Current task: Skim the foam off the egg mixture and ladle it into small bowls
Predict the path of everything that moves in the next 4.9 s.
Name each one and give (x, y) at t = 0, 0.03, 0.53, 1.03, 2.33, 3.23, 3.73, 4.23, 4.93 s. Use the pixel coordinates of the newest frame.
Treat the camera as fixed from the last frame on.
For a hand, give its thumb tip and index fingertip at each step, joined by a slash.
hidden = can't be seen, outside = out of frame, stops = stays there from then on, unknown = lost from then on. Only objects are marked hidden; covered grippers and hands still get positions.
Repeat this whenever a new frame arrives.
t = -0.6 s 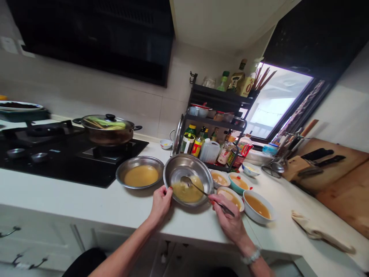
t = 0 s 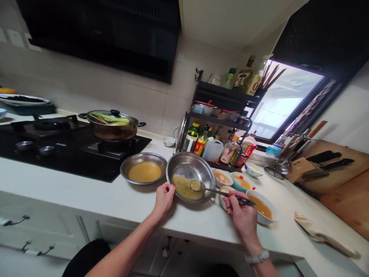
small long-handled metal ladle: (220, 193) (220, 193) (212, 174) (171, 166) (214, 181) (177, 169) (213, 193) (216, 189) (175, 163)
right hand: (229, 192)/(230, 193) (230, 191)/(230, 192) (221, 172)/(223, 173) (177, 166)/(176, 166) (223, 178)/(226, 178) (185, 178)/(180, 174) (219, 197)/(219, 195) (226, 188)/(229, 188) (182, 162)/(182, 162)

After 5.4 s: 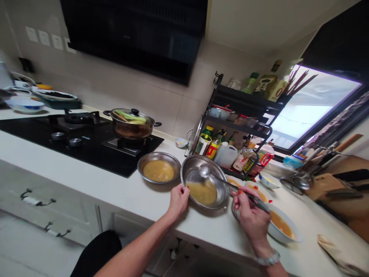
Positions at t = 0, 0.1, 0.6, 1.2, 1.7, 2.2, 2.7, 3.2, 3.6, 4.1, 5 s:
small long-handled metal ladle: (231, 185) (234, 195) (236, 204) (232, 182) (191, 167) (228, 187) (236, 204) (238, 189) (218, 172) (189, 171) (237, 202)
right hand: (238, 192)/(237, 189) (242, 200)/(241, 197) (248, 205)/(249, 206) (244, 182)/(247, 182) (198, 168)/(197, 167) (235, 192)/(233, 189) (248, 206)/(249, 206) (251, 189)/(255, 190) (230, 173)/(233, 172) (197, 178)/(192, 175) (248, 202)/(248, 203)

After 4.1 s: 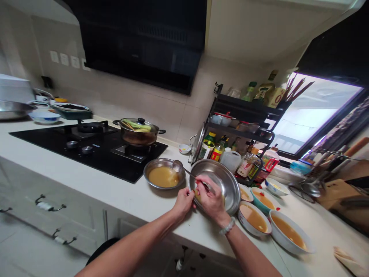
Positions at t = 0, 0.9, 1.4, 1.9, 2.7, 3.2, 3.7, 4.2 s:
small long-handled metal ladle: (193, 176) (242, 207) (236, 191) (203, 166) (238, 189) (246, 209) (242, 206) (245, 206)
right hand: (200, 183)/(197, 180) (253, 207)/(253, 209) (250, 190)/(252, 191) (213, 165)/(214, 164) (246, 195)/(245, 192) (255, 212)/(253, 210) (247, 207)/(245, 206) (254, 210)/(251, 207)

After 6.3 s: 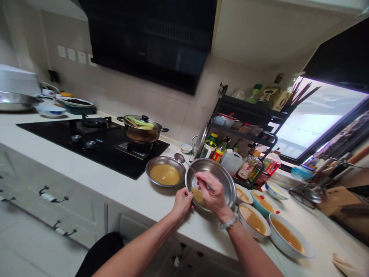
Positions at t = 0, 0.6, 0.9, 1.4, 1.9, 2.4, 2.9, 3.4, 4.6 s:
small long-handled metal ladle: (193, 170) (237, 211) (240, 210) (241, 199) (200, 169) (214, 176) (240, 211) (240, 207) (192, 171)
right hand: (200, 180)/(195, 178) (246, 215)/(246, 212) (252, 210)/(253, 212) (252, 197)/(256, 198) (210, 167)/(212, 167) (221, 185)/(219, 181) (249, 215)/(247, 212) (252, 208)/(254, 209) (200, 175)/(197, 173)

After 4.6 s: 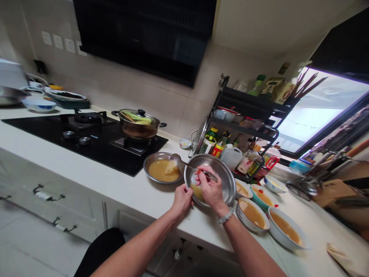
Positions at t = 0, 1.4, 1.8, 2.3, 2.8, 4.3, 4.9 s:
small long-handled metal ladle: (193, 168) (238, 197) (228, 179) (193, 171) (241, 202) (190, 169) (240, 202)
right hand: (200, 172)/(197, 169) (250, 197)/(253, 198) (241, 178)/(243, 178) (202, 181)/(197, 178) (249, 209)/(247, 205) (198, 172)/(195, 171) (248, 208)/(247, 204)

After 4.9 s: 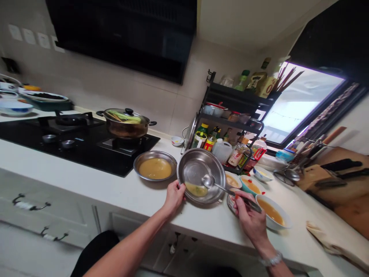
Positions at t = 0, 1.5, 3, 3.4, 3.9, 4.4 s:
small long-handled metal ladle: (228, 192) (179, 163) (223, 181) (186, 162) (222, 180) (227, 205)
right hand: (235, 197)/(234, 194) (187, 165)/(184, 164) (235, 179)/(239, 180) (196, 160)/(197, 159) (228, 187)/(226, 182) (232, 213)/(231, 209)

